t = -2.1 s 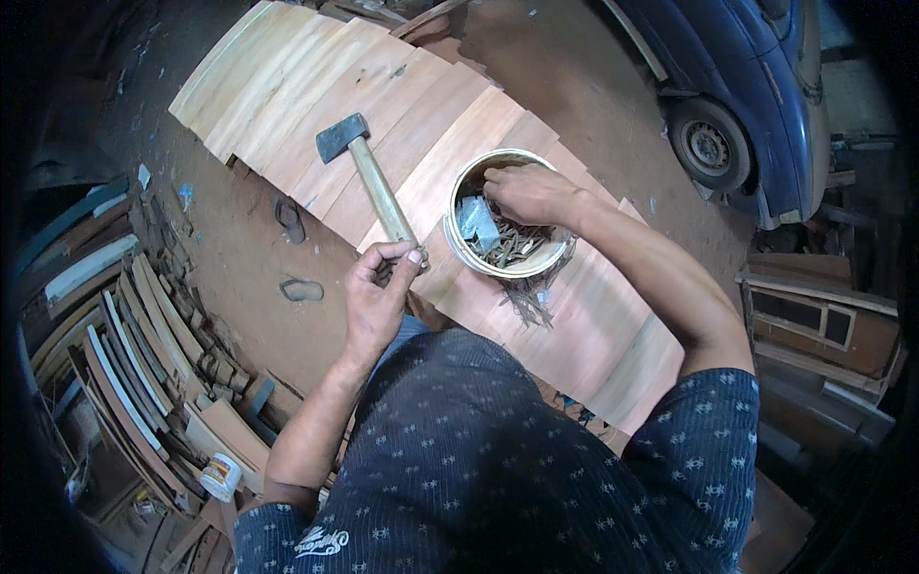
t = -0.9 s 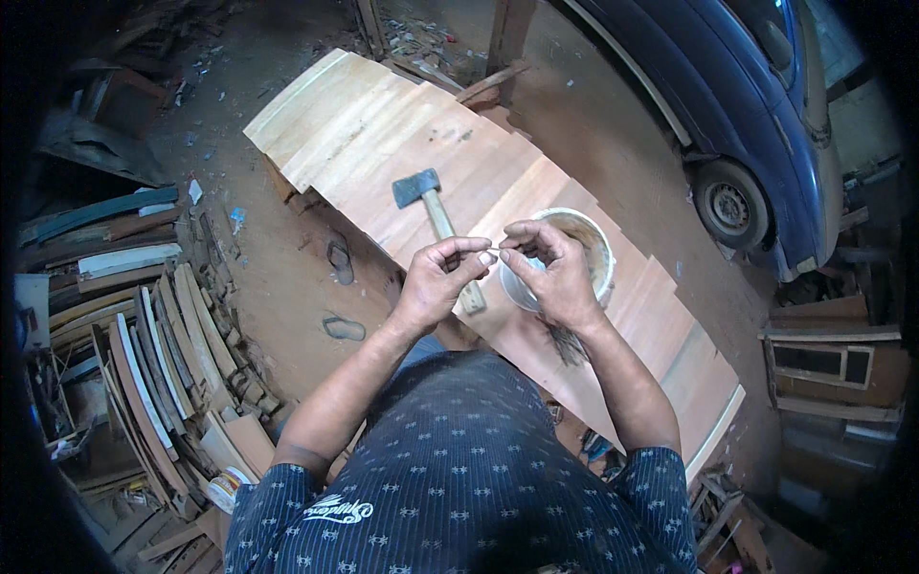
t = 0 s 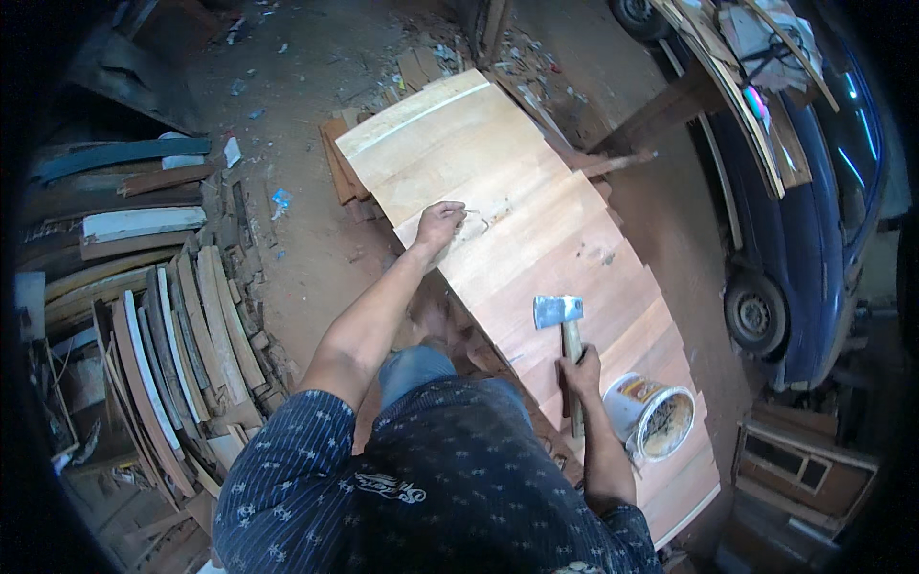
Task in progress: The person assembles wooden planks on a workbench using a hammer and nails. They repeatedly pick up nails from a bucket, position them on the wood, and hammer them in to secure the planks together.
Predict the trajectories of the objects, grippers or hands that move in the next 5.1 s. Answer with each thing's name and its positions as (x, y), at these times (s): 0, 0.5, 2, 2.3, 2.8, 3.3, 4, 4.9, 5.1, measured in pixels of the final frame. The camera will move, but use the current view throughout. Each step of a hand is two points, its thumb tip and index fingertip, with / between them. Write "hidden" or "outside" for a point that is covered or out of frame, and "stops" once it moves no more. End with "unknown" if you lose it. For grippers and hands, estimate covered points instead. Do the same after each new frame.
hatchet with wooden handle: (572, 344) (542, 287) (433, 133) (438, 132) (438, 140) (432, 139) (457, 197) (408, 141) (401, 130)
small metal nail: (471, 211) (408, 128) (414, 121) (415, 122) (414, 122) (413, 124) (355, 125) (378, 125) (375, 123)
left hand: (467, 211)/(466, 208) (405, 133)/(404, 131) (411, 126)/(409, 126) (411, 127)/(409, 126) (410, 126)/(408, 126) (410, 127)/(408, 125) (352, 128)/(354, 127) (378, 128)/(374, 112) (376, 124)/(368, 112)
right hand: (564, 360)/(580, 348) (532, 297)/(538, 296) (422, 128)/(436, 146) (425, 131)/(440, 149) (428, 137)/(445, 152) (422, 135)/(440, 149) (448, 197)/(452, 216) (396, 148)/(403, 163) (390, 139)/(399, 152)

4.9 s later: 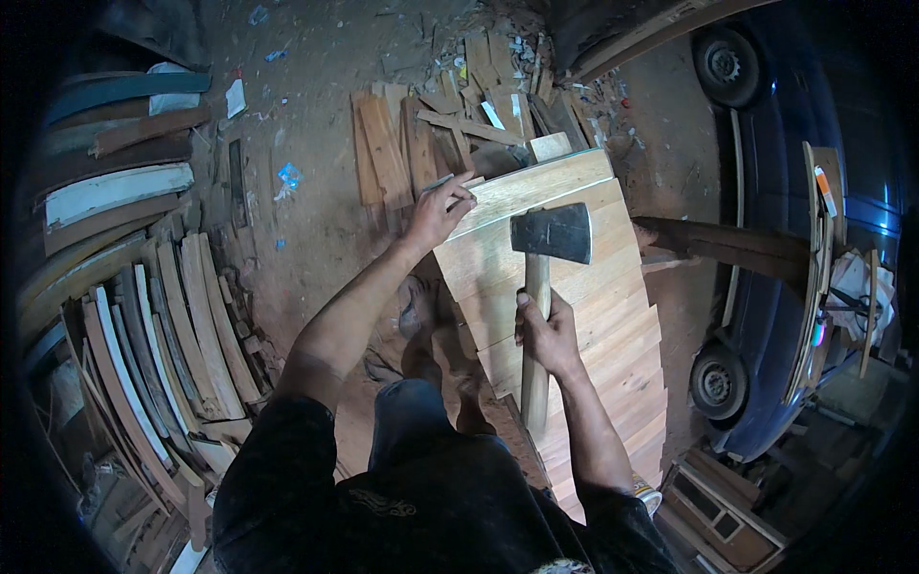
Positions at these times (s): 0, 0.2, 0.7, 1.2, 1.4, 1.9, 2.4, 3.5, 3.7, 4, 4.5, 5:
hatchet with wooden handle: (537, 287) (532, 267) (512, 219) (508, 210) (509, 224) (507, 225) (509, 237) (502, 226) (539, 228) (505, 237) (494, 238) (533, 381)
left hand: (473, 203)/(470, 175) (470, 195)/(461, 168) (471, 194)/(459, 167) (469, 197)/(453, 164) (468, 197)/(455, 164) (454, 184)/(447, 194) (452, 179)/(442, 187) (453, 183)/(443, 194) (452, 204)/(435, 188) (453, 214)/(436, 199) (434, 202)/(431, 197) (427, 208)/(417, 200)
right hand: (522, 293)/(520, 305) (517, 277)/(517, 289) (497, 222)/(505, 234) (491, 215)/(509, 225) (494, 226)/(513, 236) (495, 225)/(511, 236) (495, 228)/(509, 238) (488, 230)/(497, 239) (514, 232)/(515, 235) (489, 241)/(502, 248) (480, 235)/(494, 244) (519, 389)/(526, 389)

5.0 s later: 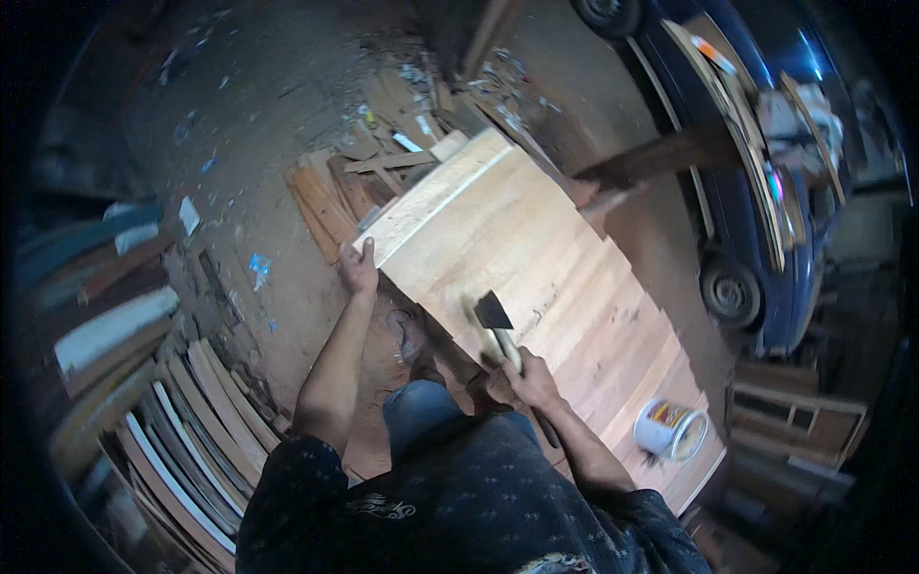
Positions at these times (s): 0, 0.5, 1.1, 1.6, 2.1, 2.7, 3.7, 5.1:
hatchet with wooden handle: (510, 349) (571, 451) (609, 490) (656, 317) (654, 250) (644, 263) (678, 296) (710, 337)
left hand: (367, 243)/(358, 241) (409, 283)/(414, 292) (495, 336)/(483, 340) (496, 350)/(458, 352) (507, 352)/(461, 353) (495, 360)/(461, 354) (519, 393)/(518, 390) (554, 437)/(551, 438)
right hand: (498, 360)/(509, 359) (564, 452)/(563, 461) (603, 494)/(604, 493) (648, 322)/(654, 308) (645, 263)/(655, 254) (635, 271)/(647, 261) (671, 305)/(677, 297) (705, 345)/(709, 342)

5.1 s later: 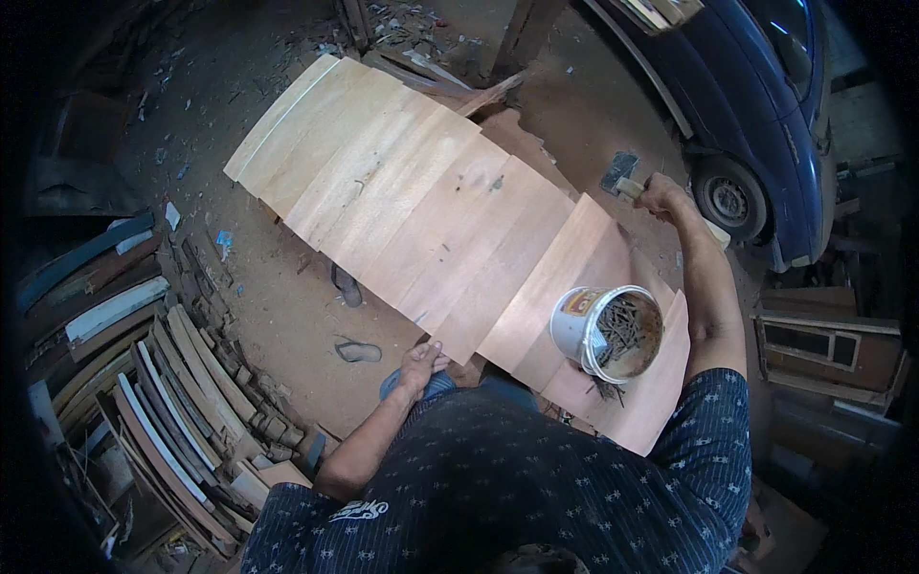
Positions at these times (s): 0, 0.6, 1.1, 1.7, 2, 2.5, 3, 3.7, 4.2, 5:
hatchet with wooden handle: (646, 197) (637, 216) (635, 215) (660, 235) (652, 242) (674, 254) (685, 264) (677, 268) (683, 272) (700, 305)
left hand: (439, 342)/(444, 347) (429, 332)/(429, 329) (431, 322)/(433, 319) (456, 347)/(463, 340) (477, 367)/(480, 359) (492, 368)/(493, 364) (509, 374)/(504, 369) (535, 383)/(532, 381) (514, 398)/(516, 384) (432, 345)/(440, 324)
right hand: (640, 207)/(650, 206) (632, 224)/(639, 216) (627, 224)/(633, 214) (653, 240)/(660, 236) (645, 251)/(650, 246) (666, 260)/(672, 255) (677, 272)/(681, 267) (669, 276)/(677, 267) (677, 281)/(680, 274) (696, 317)/(695, 306)

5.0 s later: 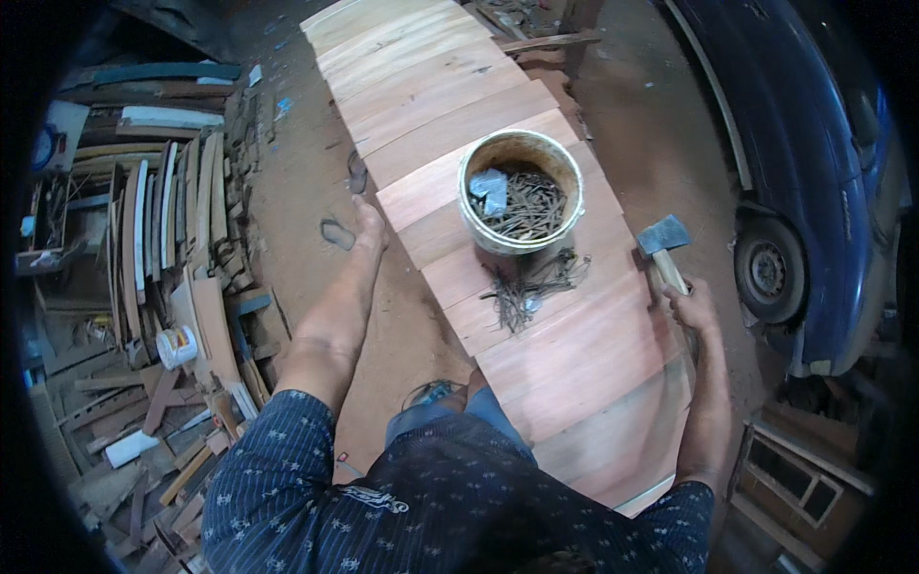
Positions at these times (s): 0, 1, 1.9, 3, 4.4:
hatchet with wooden handle: (672, 276) (605, 125) (665, 257) (697, 307) (711, 378)
left hand: (353, 193)/(376, 191) (379, 184)/(392, 192) (451, 329)/(451, 321) (466, 352)/(476, 349) (497, 400)/(498, 409)
right hand: (661, 284)/(666, 279) (593, 131)/(606, 133) (662, 267)/(671, 261) (689, 315)/(698, 312) (700, 386)/(707, 382)

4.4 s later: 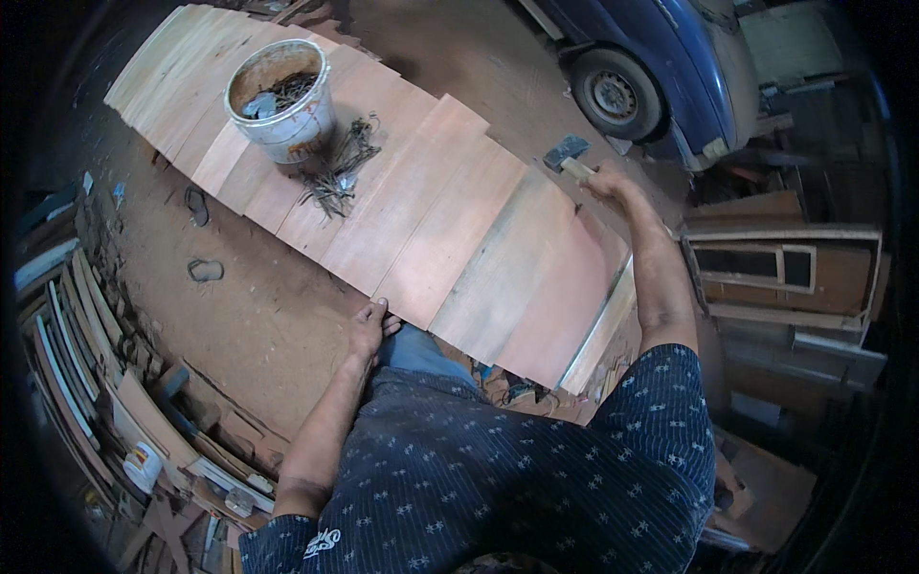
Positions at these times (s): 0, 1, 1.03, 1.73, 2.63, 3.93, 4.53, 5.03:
hatchet with wooden handle: (589, 177) (617, 230) (620, 234) (615, 292) (644, 248) (614, 355) (596, 344) (545, 312)
left hand: (384, 299)/(392, 308) (459, 348)/(457, 354) (462, 350)/(459, 356) (487, 363)/(478, 358) (531, 372)/(529, 375) (551, 340)/(552, 314) (570, 353)/(568, 316) (555, 315)/(548, 303)
right hand: (581, 187)/(589, 184) (609, 238)/(616, 236) (610, 241)/(617, 239) (608, 300)/(612, 289) (636, 252)/(641, 248) (608, 365)/(602, 354) (591, 338)/(587, 343) (581, 308)/(581, 297)

